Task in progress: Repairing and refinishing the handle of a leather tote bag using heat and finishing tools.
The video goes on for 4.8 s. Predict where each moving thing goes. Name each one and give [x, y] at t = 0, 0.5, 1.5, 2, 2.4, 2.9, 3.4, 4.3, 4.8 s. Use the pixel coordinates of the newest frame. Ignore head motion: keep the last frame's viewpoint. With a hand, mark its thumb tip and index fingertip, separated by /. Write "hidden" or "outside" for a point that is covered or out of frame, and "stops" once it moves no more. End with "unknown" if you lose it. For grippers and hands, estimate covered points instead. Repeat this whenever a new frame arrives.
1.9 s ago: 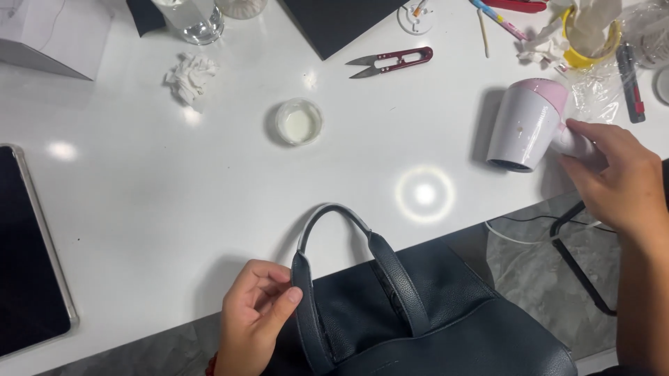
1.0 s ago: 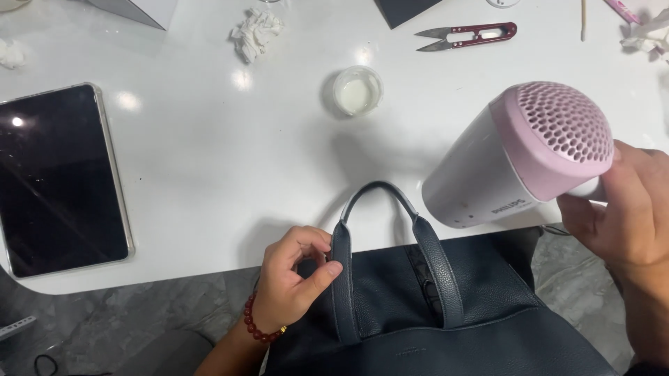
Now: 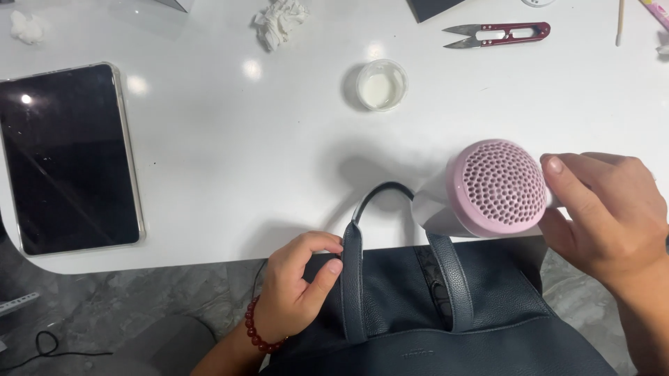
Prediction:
pink and white hair dryer: [489, 191] [496, 213] [486, 194] [418, 223] [406, 192] [407, 200] [411, 227] [428, 263] [468, 229]
dark navy leather tote bag: [420, 313] [415, 319] [415, 319] [415, 319] [415, 319] [415, 319] [415, 319] [420, 333] [417, 331]
left hand: [338, 263]/[337, 249] [334, 249]/[329, 235] [304, 270]/[310, 244] [310, 231]/[301, 238] [296, 212]/[295, 197] [343, 170]/[342, 134] [306, 266]/[314, 204] [363, 263]/[378, 253] [358, 261]/[368, 253]
right hand: [542, 187]/[551, 154] [533, 194]/[550, 167] [523, 185]/[544, 164] [485, 185]/[477, 170] [463, 172]/[448, 158] [460, 166]/[449, 153] [470, 176]/[460, 164] [484, 250]/[473, 159] [517, 238]/[498, 158]

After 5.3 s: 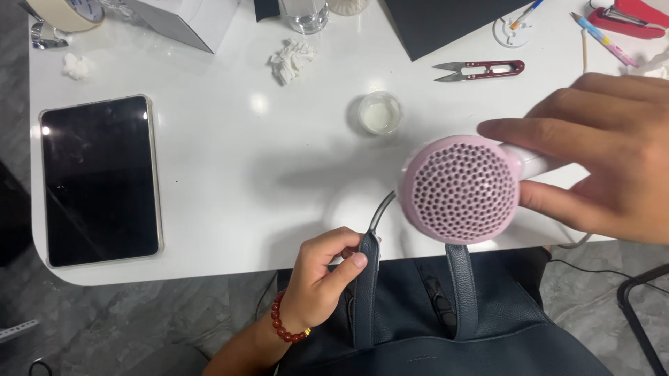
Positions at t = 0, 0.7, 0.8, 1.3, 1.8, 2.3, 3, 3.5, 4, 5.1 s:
pink and white hair dryer: [460, 188] [508, 205] [528, 225] [557, 256] [612, 292] [601, 290] [565, 261] [476, 289] [482, 269] [534, 227]
dark navy leather tote bag: [418, 320] [413, 314] [412, 313] [410, 311] [401, 310] [401, 310] [402, 307] [399, 312] [395, 310] [403, 310]
left hand: [365, 256]/[372, 256] [361, 253]/[370, 249] [361, 252]/[370, 248] [358, 256]/[367, 244] [361, 266]/[372, 247] [362, 273]/[367, 257] [366, 270]/[374, 248] [364, 269]/[373, 248] [363, 268]/[374, 245] [361, 265]/[371, 244]
right hand: [504, 198]/[487, 134] [551, 224]/[529, 144] [565, 234]/[536, 158] [598, 242]/[557, 182] [663, 251]/[619, 206] [644, 266]/[602, 215] [603, 197]/[580, 181] [533, 275]/[489, 202] [529, 265]/[488, 178] [604, 243]/[577, 165]

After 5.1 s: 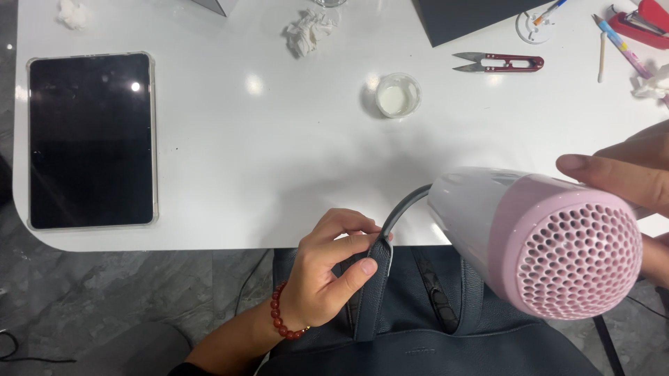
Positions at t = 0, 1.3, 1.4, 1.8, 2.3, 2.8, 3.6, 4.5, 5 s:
pink and white hair dryer: [538, 238] [600, 288] [604, 291] [592, 307] [589, 311] [578, 290] [521, 250] [588, 327] [586, 316]
left hand: [372, 264]/[382, 242] [370, 265]/[374, 244] [370, 266]/[375, 245] [371, 266]/[378, 245] [367, 263]/[377, 244] [368, 267]/[376, 247] [368, 266]/[379, 245] [369, 269]/[379, 247] [373, 276]/[377, 259]

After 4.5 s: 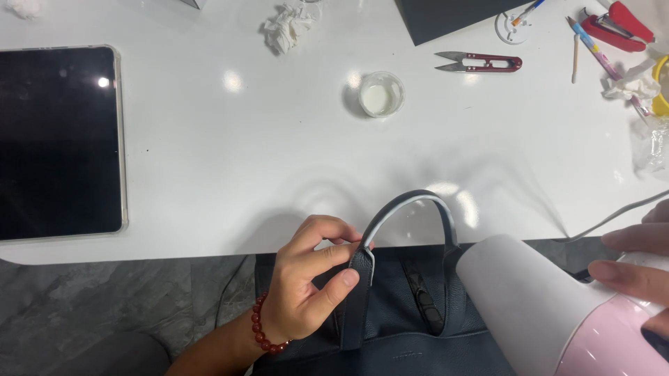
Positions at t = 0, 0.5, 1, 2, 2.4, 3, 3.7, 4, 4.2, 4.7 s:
pink and white hair dryer: [565, 319] [563, 309] [531, 311] [498, 314] [499, 295] [519, 244] [533, 267] [549, 282] [568, 273] [586, 289]
dark navy leather tote bag: [400, 316] [403, 319] [401, 324] [387, 326] [396, 325] [411, 323] [421, 319] [418, 318] [417, 315] [412, 314]
left hand: [356, 275]/[366, 251] [360, 282]/[364, 263] [367, 287]/[376, 262] [368, 286]/[378, 259] [365, 283]/[375, 258] [357, 274]/[368, 252] [362, 269]/[367, 244] [361, 268]/[367, 244] [358, 266]/[364, 244] [363, 269]/[368, 244]
right hand: [615, 294]/[605, 264] [596, 254]/[621, 240] [583, 311]/[573, 253] [551, 321]/[526, 281] [540, 286]/[541, 211] [557, 257]/[547, 188] [581, 251]/[560, 197] [592, 260]/[565, 203] [604, 241]/[581, 211] [627, 229]/[612, 208]

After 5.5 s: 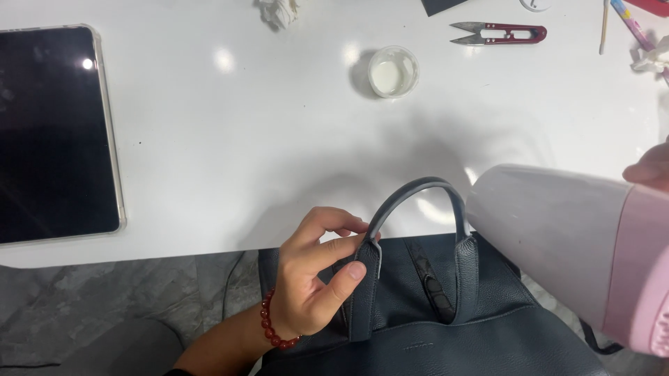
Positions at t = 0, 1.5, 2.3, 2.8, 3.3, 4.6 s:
pink and white hair dryer: [596, 245] [578, 302] [577, 284] [583, 291] [578, 275] [576, 253]
right hand: [649, 218]/[630, 228] [649, 268]/[608, 216] [612, 267]/[594, 211] [634, 266]/[600, 202] [616, 271]/[604, 208] [597, 194]/[587, 219]

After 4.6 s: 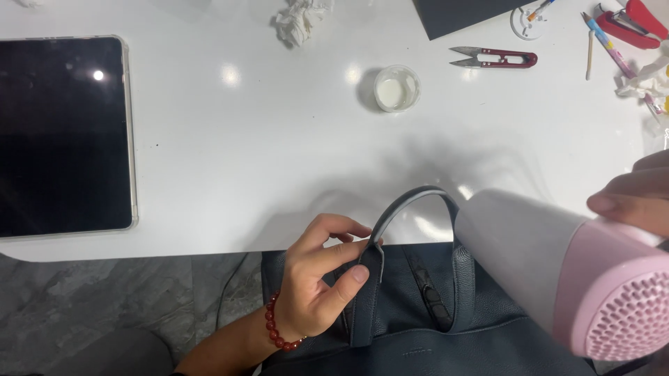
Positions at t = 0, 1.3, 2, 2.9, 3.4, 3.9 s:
pink and white hair dryer: [573, 267] [562, 261] [528, 320] [516, 293] [481, 271] [497, 249]
left hand: [365, 270]/[376, 244] [367, 269]/[377, 243] [367, 259]/[363, 273] [366, 264]/[369, 265] [367, 268]/[365, 262] [363, 264]/[360, 273]
right hand: [593, 210]/[584, 234] [575, 198]/[574, 219] [519, 300]/[518, 252] [521, 280]/[512, 206] [523, 284]/[515, 196] [527, 273]/[522, 198]

